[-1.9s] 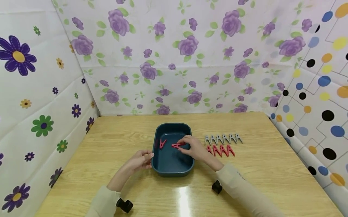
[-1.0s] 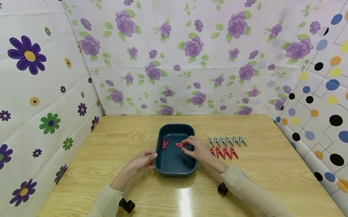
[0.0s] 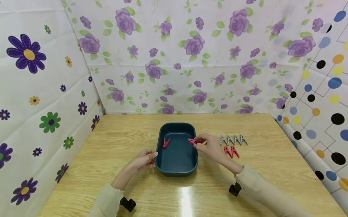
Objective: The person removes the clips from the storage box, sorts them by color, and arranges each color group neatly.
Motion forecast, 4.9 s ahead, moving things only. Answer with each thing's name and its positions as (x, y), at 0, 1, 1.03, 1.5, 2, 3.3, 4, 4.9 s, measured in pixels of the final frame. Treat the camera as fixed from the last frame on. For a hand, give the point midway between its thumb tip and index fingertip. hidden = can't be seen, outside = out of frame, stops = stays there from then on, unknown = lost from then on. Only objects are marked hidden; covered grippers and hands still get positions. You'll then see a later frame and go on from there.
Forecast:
red plastic clip: (192, 141) (220, 143) (220, 143) (234, 144) (241, 147) hidden (241, 151) (241, 151)
right hand: (191, 142) (217, 145) (218, 145) (230, 147) (238, 150) (218, 138) (203, 136) (185, 137)

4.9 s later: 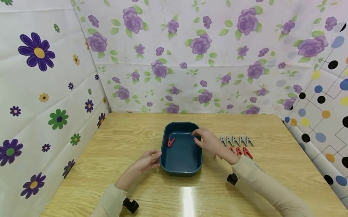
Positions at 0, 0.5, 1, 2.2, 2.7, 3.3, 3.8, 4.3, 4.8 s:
red plastic clip: (171, 142) (171, 142) (171, 142) (172, 144) (177, 149) (179, 143) (182, 140) (190, 137) (195, 137)
right hand: (190, 136) (188, 139) (182, 141) (172, 144) (177, 148) (179, 144) (181, 141) (189, 140) (194, 138)

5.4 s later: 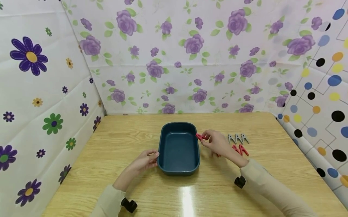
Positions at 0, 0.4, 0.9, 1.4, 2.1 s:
red plastic clip: (201, 137) (209, 140) (217, 141) (231, 142) (248, 143)
right hand: (199, 139) (206, 141) (214, 143) (228, 143) (243, 150)

